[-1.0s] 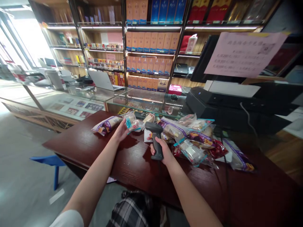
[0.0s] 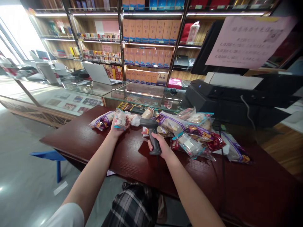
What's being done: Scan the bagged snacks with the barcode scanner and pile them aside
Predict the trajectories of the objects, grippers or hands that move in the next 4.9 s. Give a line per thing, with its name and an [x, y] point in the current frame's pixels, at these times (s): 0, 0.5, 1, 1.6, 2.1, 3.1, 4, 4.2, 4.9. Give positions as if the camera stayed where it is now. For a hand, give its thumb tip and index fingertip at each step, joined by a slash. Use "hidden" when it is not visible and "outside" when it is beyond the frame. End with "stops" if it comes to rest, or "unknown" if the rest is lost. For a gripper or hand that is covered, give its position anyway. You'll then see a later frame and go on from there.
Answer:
small clear snack pack with teal edges: [120, 120] [123, 121] [123, 120] [114, 115] [96, 125] [112, 127] stops
white wrapped pastry pack: [135, 120] [135, 120] [135, 120] [135, 120] [135, 120] [132, 117] [131, 109] [131, 110] [132, 113]
left hand: [116, 114]/[125, 115] [120, 114]/[130, 115] [120, 114]/[128, 115] [116, 115]/[110, 112] [112, 118]/[103, 110] [133, 123]/[130, 114] [123, 114]/[126, 110] [123, 114]/[125, 112] [124, 115]/[127, 115]

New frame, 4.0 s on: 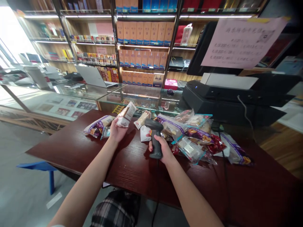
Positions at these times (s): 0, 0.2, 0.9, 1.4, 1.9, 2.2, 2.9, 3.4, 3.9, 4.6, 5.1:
black barcode scanner: [155, 136] [154, 136] [150, 140] [151, 139] [151, 138] [155, 135] [156, 133] [155, 132] stops
white wrapped pastry pack: [126, 115] [126, 116] [128, 118] [128, 119] [127, 119] [113, 118] [111, 120] [114, 120] stops
white wrapped pastry pack: [143, 119] [143, 119] [143, 119] [143, 119] [143, 119] [143, 119] [143, 119] [146, 119] [143, 117] [132, 113] [139, 116]
left hand: [119, 118]/[122, 115] [118, 119]/[121, 116] [120, 120]/[123, 120] [120, 120]/[122, 121] [116, 118]/[119, 117] [117, 122]/[114, 115] [125, 125]/[123, 119] [139, 125]/[137, 119] [142, 124]/[136, 120] [129, 115]/[131, 113] [134, 117]/[136, 117]
right hand: [154, 135]/[149, 135] [153, 137]/[148, 136] [147, 142]/[143, 139] [147, 141]/[146, 139] [149, 140]/[146, 137] [153, 135]/[150, 132] [154, 132]/[150, 131] [151, 131]/[150, 130] [151, 130]/[148, 131] [153, 130]/[149, 128] [151, 130]/[149, 129]

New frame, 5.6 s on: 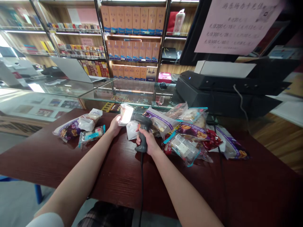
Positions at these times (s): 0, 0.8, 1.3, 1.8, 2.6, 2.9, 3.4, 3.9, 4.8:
white wrapped pastry pack: [125, 114] [126, 115] [109, 107] [106, 115] [97, 118] stops
white wrapped pastry pack: [132, 131] [132, 131] [132, 131] [132, 131] [131, 129] [122, 123] [120, 114] [115, 107] [120, 107]
left hand: [123, 116]/[125, 115] [123, 116]/[125, 115] [109, 116]/[110, 108] [121, 123]/[119, 117] [132, 126]/[130, 120] [123, 121]/[124, 118] [120, 116]/[116, 112] [111, 112]/[116, 108] [123, 115]/[113, 106]
right hand: [139, 129]/[138, 130] [140, 129]/[138, 128] [141, 128]/[137, 129] [144, 126]/[139, 127] [147, 125]/[141, 125] stops

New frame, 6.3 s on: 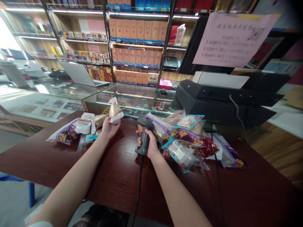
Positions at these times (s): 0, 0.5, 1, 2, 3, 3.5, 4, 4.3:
black barcode scanner: [145, 133] [144, 133] [143, 135] [143, 135] [177, 126] [167, 128] [163, 129] [161, 130]
white wrapped pastry pack: [115, 111] [115, 112] [118, 114] [118, 113] [104, 124] stops
purple and clear snack bag: [160, 126] [160, 126] [160, 126] [160, 126] [154, 125] [148, 126] [140, 123] [130, 115]
left hand: [113, 117]/[116, 113] [112, 117]/[114, 115] [114, 119]/[115, 119] [111, 114]/[111, 114] [143, 138]/[143, 123] [136, 126]/[135, 120] [129, 121]/[128, 121] [124, 119]/[123, 117]
right hand: [146, 129]/[140, 129] [146, 130]/[140, 129] [143, 131]/[138, 130] [142, 131]/[139, 131] [176, 123]/[173, 121] [164, 124]/[163, 122] [161, 124]/[159, 124] [156, 127]/[155, 127]

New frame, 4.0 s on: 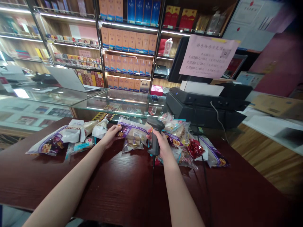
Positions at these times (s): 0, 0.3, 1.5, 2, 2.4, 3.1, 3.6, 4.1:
black barcode scanner: [155, 134] [153, 135] [143, 136] [144, 133] [146, 134] [156, 136] [153, 138] [152, 139]
purple and clear snack bag: [133, 129] [123, 122] [121, 122] [120, 122] [112, 116] [96, 123] stops
clear bread bag with purple trim: [134, 141] [134, 141] [134, 141] [134, 141] [134, 141] [134, 141] [128, 136] [119, 129]
left hand: [122, 127]/[121, 127] [117, 126]/[116, 123] [114, 126]/[113, 123] [114, 125]/[113, 122] [110, 122]/[105, 115] [118, 128]/[114, 119] [134, 146]/[135, 134] [122, 128]/[124, 123]
right hand: [152, 129]/[151, 130] [149, 132]/[148, 133] [137, 135]/[138, 135] [140, 133]/[140, 132] [141, 132]/[141, 132] [152, 133]/[149, 135] [149, 135]/[148, 136] [148, 136]/[147, 136]

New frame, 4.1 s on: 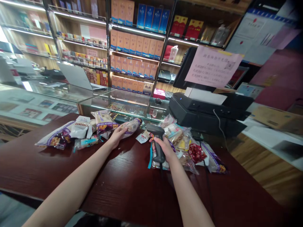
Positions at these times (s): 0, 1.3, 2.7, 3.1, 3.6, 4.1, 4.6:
clear bread bag with purple trim: [129, 128] [131, 126] [109, 125] stops
white wrapped pastry pack: [143, 136] [143, 136] [143, 136] [144, 132] [139, 132] [134, 124] [132, 122]
left hand: [128, 127]/[129, 123] [127, 126]/[128, 124] [132, 130]/[132, 123] [140, 145]/[139, 141] [133, 140]/[133, 131] [130, 129]/[131, 122] [127, 126]/[131, 121]
right hand: [154, 137]/[152, 137] [153, 139]/[150, 139] [161, 135]/[154, 137] [163, 134]/[156, 136] [162, 134]/[155, 137] [160, 135]/[154, 137] [159, 136]/[153, 136]

